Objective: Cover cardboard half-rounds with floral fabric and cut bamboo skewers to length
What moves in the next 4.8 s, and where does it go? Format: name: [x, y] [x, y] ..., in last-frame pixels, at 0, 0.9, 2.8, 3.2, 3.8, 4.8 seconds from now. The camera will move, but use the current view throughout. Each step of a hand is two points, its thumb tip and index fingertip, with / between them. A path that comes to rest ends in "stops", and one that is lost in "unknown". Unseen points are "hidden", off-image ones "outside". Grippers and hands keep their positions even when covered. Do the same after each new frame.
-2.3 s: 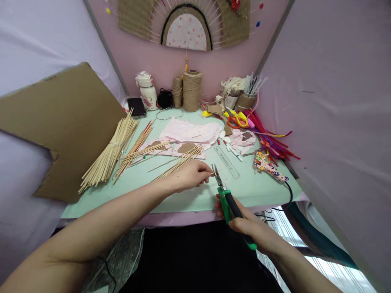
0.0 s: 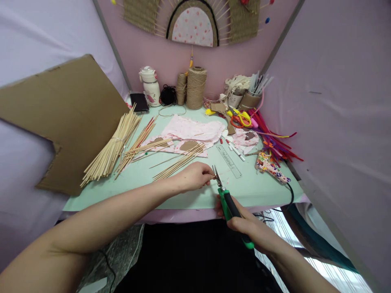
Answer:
thin bamboo skewer: hidden hidden [194, 147] [193, 110] [214, 170] [216, 175]
left hand: [210, 180]/[210, 184] [209, 181]/[210, 184] [185, 151]/[187, 153] [182, 121]/[184, 122] [213, 174]/[210, 179] [214, 183]/[212, 186]

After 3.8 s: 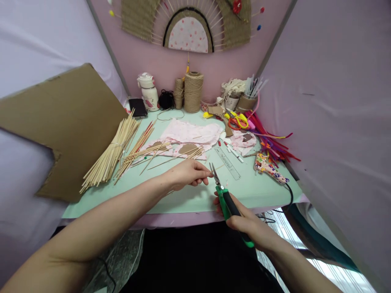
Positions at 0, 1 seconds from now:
left hand: [211, 177]/[209, 181] [213, 185]/[211, 188]

